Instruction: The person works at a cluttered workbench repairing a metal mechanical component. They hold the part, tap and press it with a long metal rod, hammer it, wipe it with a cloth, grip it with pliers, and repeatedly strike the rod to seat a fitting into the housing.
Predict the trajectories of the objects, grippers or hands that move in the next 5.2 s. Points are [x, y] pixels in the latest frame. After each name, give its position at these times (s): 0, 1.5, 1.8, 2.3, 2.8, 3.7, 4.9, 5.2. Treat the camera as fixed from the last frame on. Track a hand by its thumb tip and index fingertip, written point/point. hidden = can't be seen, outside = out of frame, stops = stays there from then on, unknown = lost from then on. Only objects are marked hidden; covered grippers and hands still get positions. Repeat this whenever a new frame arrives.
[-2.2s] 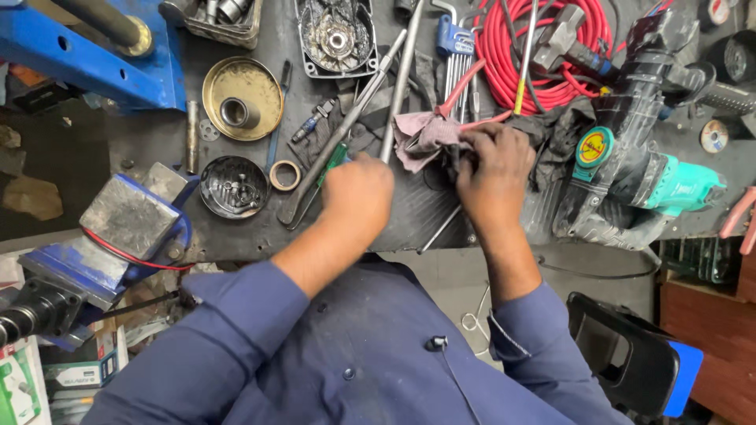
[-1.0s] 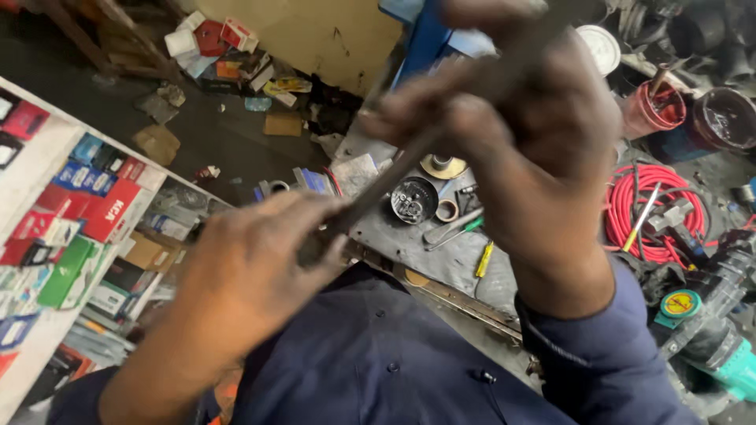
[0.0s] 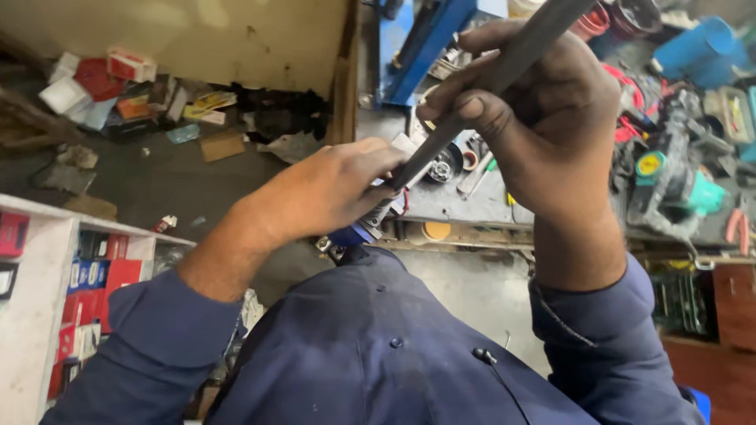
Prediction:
long steel chisel rod: [487, 89] [484, 132] [489, 131] [483, 137] [489, 158] [499, 141] [492, 161] [507, 159]
left hand: [389, 198]/[405, 164] [374, 218]/[387, 187] [371, 218]/[385, 186] [372, 217]/[388, 186] [370, 220]/[382, 191] [373, 218]/[378, 188] stops
right hand: [462, 97]/[480, 45] [675, 93]/[538, 93] [638, 75]/[549, 88] [650, 72]/[549, 102] [718, 100]/[606, 115] [655, 108]/[606, 142] [614, 130]/[588, 164] [650, 143]/[619, 175]

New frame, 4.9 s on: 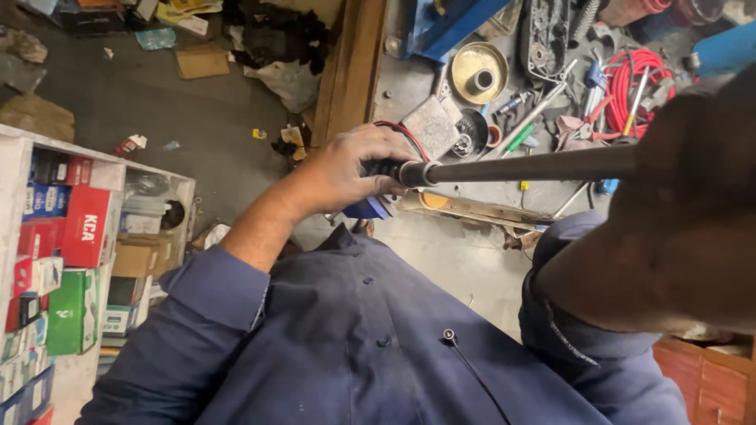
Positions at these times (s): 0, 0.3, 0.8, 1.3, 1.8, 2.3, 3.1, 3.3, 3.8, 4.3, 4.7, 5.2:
long steel chisel rod: [573, 165] [587, 164] [567, 168] [565, 170] [631, 161] [703, 190] [655, 173] [664, 175] [659, 200] [645, 226] [675, 234] [698, 239]
left hand: [401, 194]/[411, 160] [402, 195]/[411, 161] [402, 189]/[412, 156] [398, 193]/[406, 158] [400, 186]/[415, 157] [383, 185]/[393, 155] [334, 193]/[336, 166] [316, 220]/[307, 209] [484, 198]/[503, 184] [546, 159]/[560, 141] [688, 41]/[687, 1] [697, 14]/[686, 5]
right hand: outside/[690, 192] outside/[719, 210] [743, 181]/[677, 202] outside/[690, 192] outside/[732, 201] outside outside/[752, 164] outside outside/[685, 222] [726, 288]/[664, 262] outside/[718, 252] outside

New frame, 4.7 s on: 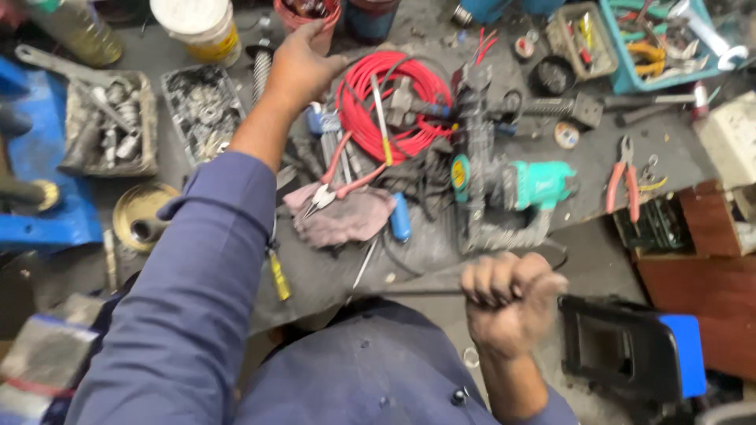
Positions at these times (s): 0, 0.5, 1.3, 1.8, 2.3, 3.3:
long steel chisel rod: [449, 292] [548, 238] [498, 229] [501, 234] [505, 236] [520, 222]
left hand: [353, 49]/[328, 6] [355, 9]/[348, 1] [430, 326]/[427, 284] [419, 321]/[427, 280] [426, 369]/[425, 310] [429, 343]/[430, 286]
right hand: [568, 279]/[518, 289] [700, 206]/[646, 229] [603, 148]/[586, 173] [613, 156]/[594, 182] [619, 158]/[601, 184] [652, 149]/[617, 174]

